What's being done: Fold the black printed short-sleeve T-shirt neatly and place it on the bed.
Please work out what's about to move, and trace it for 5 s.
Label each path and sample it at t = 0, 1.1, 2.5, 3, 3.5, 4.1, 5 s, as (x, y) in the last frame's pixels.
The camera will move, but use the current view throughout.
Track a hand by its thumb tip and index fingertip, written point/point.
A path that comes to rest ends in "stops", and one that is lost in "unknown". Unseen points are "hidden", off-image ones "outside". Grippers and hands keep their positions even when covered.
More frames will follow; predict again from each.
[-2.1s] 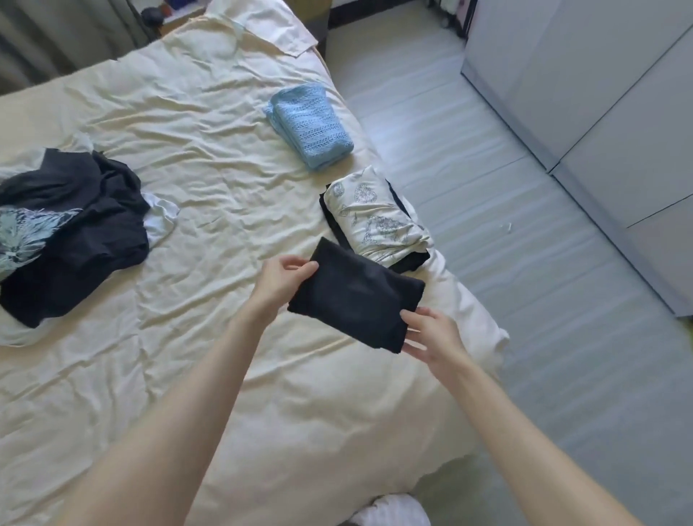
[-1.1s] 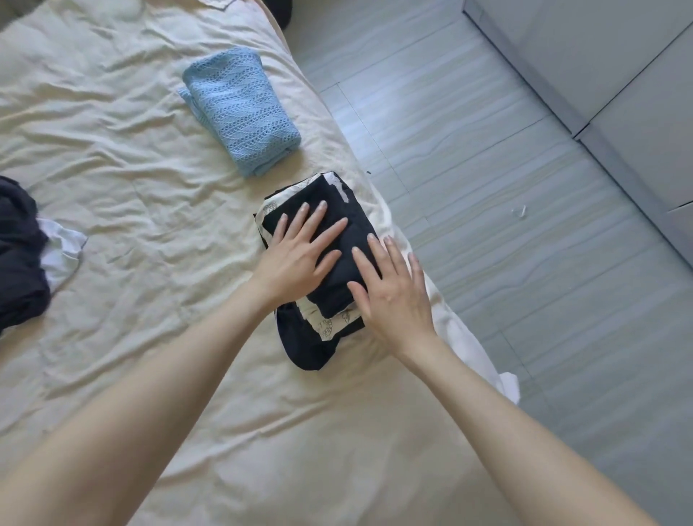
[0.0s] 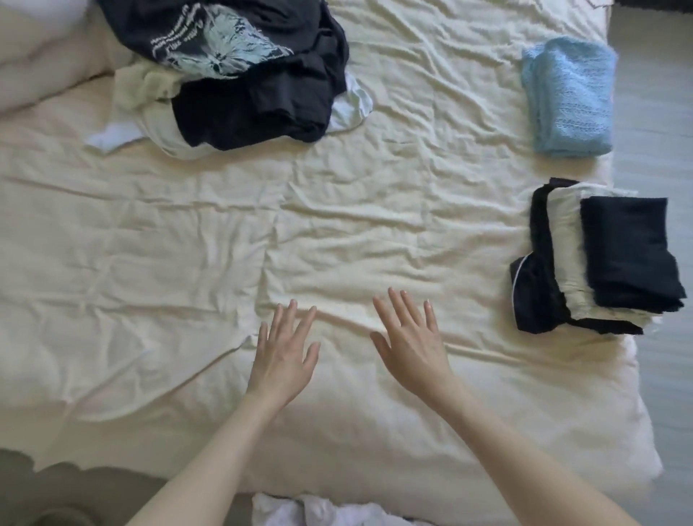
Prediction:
black butterfly-print T-shirt: (225, 38) (225, 38) (314, 265) (320, 155) (352, 62) (250, 149) (267, 166)
left hand: (315, 338)/(310, 301) (236, 236)/(215, 201) (182, 308)/(155, 264) unknown
right hand: (371, 329)/(375, 291) (242, 73)/(234, 34) (130, 61)/(136, 81) unknown

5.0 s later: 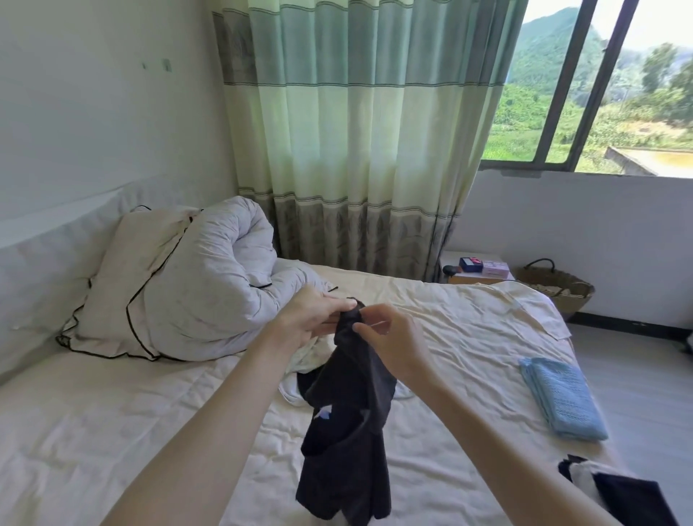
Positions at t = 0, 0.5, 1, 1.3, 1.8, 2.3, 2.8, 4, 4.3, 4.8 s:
black butterfly-print T-shirt: (349, 418) (353, 406) (373, 388) (372, 413) (388, 410) (364, 407) (370, 392) outside outside (226, 510)
left hand: (355, 305)/(357, 309) (354, 310)/(355, 307) (360, 346)/(356, 351) (374, 310)/(373, 310) (355, 390)/(351, 395) (322, 310)/(314, 314) (288, 296)/(292, 304) outside outside (163, 387)/(137, 396)
right hand: (351, 323)/(354, 311) (365, 292)/(368, 300) (417, 271)/(421, 283) (374, 325)/(370, 314) (398, 290)/(394, 288) (423, 291)/(424, 289) (453, 255)/(451, 256) (422, 506)/(416, 499) (329, 413)/(335, 407) (287, 367)/(296, 367)

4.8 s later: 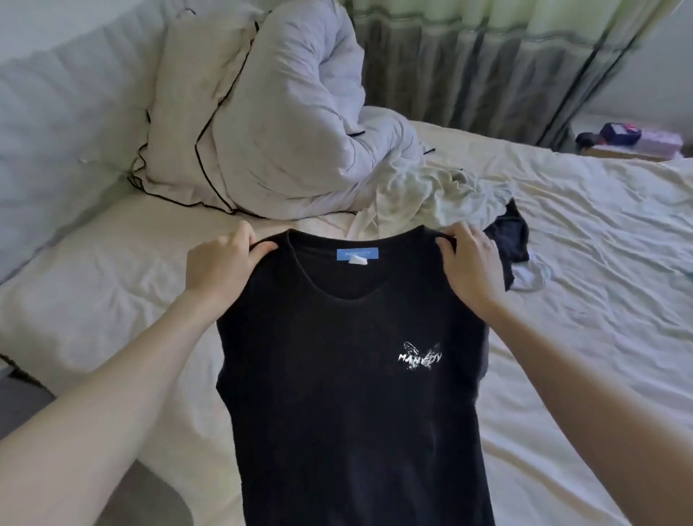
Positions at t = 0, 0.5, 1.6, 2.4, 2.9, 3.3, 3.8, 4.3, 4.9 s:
black butterfly-print T-shirt: (355, 390) (360, 387) (359, 386) (354, 384) (347, 383) (342, 381) (353, 389) (356, 395) (356, 395)
left hand: (272, 242)/(240, 250) (308, 256)/(295, 255) (267, 281)/(259, 286) (236, 284)/(226, 295) (208, 305)/(205, 308) (197, 308)/(193, 303) (206, 309)/(207, 312) (215, 344)/(206, 323) (399, 421)/(397, 387)
right hand: (443, 236)/(451, 238) (409, 264)/(413, 259) (320, 374)/(331, 355) (242, 370)/(260, 334) (230, 347)/(219, 336) (213, 348)/(202, 334) (215, 366)/(210, 349) (265, 388)/(268, 364) (479, 377)/(474, 385)

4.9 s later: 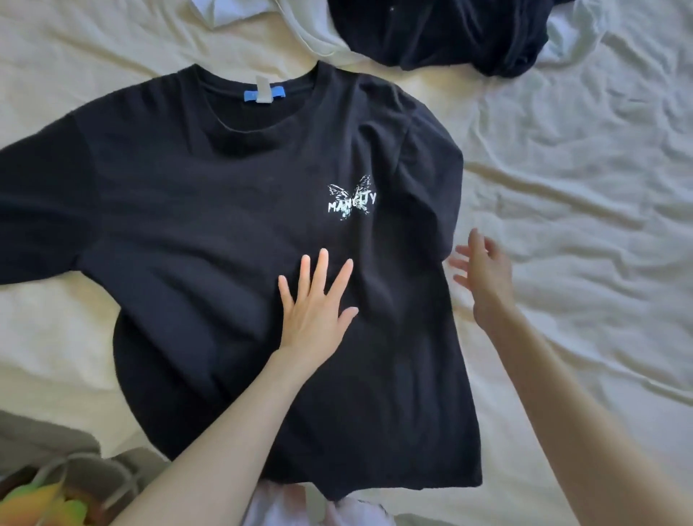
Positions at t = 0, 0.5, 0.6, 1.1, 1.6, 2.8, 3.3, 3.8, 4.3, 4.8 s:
black butterfly-print T-shirt: (281, 282) (311, 277) (299, 277) (302, 275) (304, 285) (304, 261) (298, 277) (274, 282) (274, 282) (278, 268)
left hand: (351, 303)/(345, 256) (352, 303)/(345, 256) (351, 303)/(344, 256) (350, 302)/(344, 256) (257, 131)/(268, 141) (392, 87)/(382, 106) (338, 138)/(316, 125) (183, 280)/(183, 238) outside outside
right hand: (472, 229)/(459, 238) (540, 172)/(547, 160) (520, 180)/(523, 183) (493, 194)/(496, 200) (366, 226)/(363, 211) (388, 218)/(392, 221) (379, 242)/(385, 241) (305, 286)/(321, 245) (87, 296)/(84, 249) (99, 298)/(102, 253)

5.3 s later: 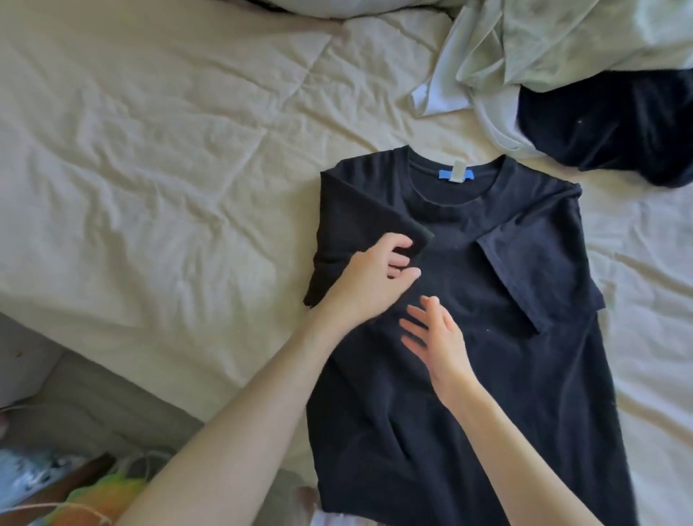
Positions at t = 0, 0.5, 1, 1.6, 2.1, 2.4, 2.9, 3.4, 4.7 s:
black butterfly-print T-shirt: (455, 342) (457, 328) (448, 332) (447, 328) (453, 331) (453, 326) (449, 331) (446, 351) (486, 497)
left hand: (416, 268)/(412, 240) (331, 297)/(321, 290) (320, 291)/(314, 290) (333, 295)/(327, 306) (331, 296)/(327, 307) (324, 319)/(324, 327) (344, 452)/(340, 444) outside outside
right hand: (425, 297)/(415, 294) (369, 289)/(375, 299) (367, 205)/(387, 193) (358, 195)/(377, 195) (427, 223)/(443, 216) (362, 296)/(366, 259) (447, 458)/(449, 421) outside outside

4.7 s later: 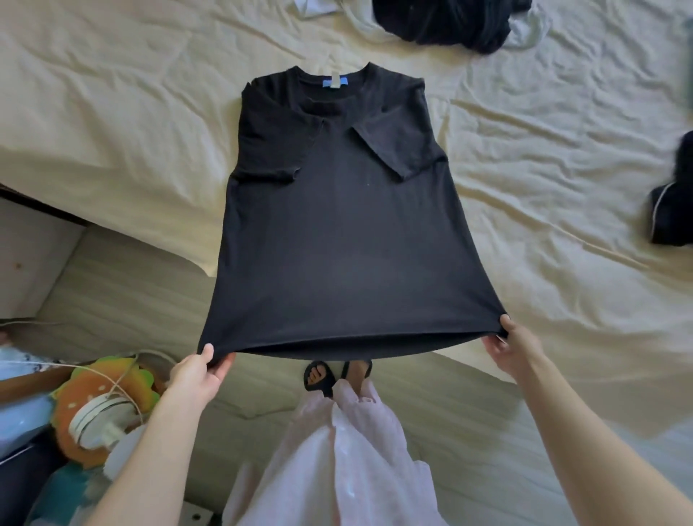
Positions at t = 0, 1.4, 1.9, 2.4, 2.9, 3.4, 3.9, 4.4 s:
black butterfly-print T-shirt: (346, 222) (340, 121) (338, 124) (338, 124) (338, 124) (336, 127) (333, 123) (359, 121)
left hand: (209, 346)/(211, 343) (216, 63)/(221, 58) (301, 108)/(302, 98) (263, 137)/(256, 124) (235, 187)/(220, 177) (235, 182)/(240, 197) (232, 182)/(229, 182) (287, 100)/(283, 97)
right hand: (496, 316)/(491, 318) (451, 77)/(448, 83) (370, 102)/(368, 95) (390, 130)/(395, 116) (420, 181)/(426, 171) (335, 190)/(340, 171) (330, 212)/(333, 191) (358, 168)/(353, 176)

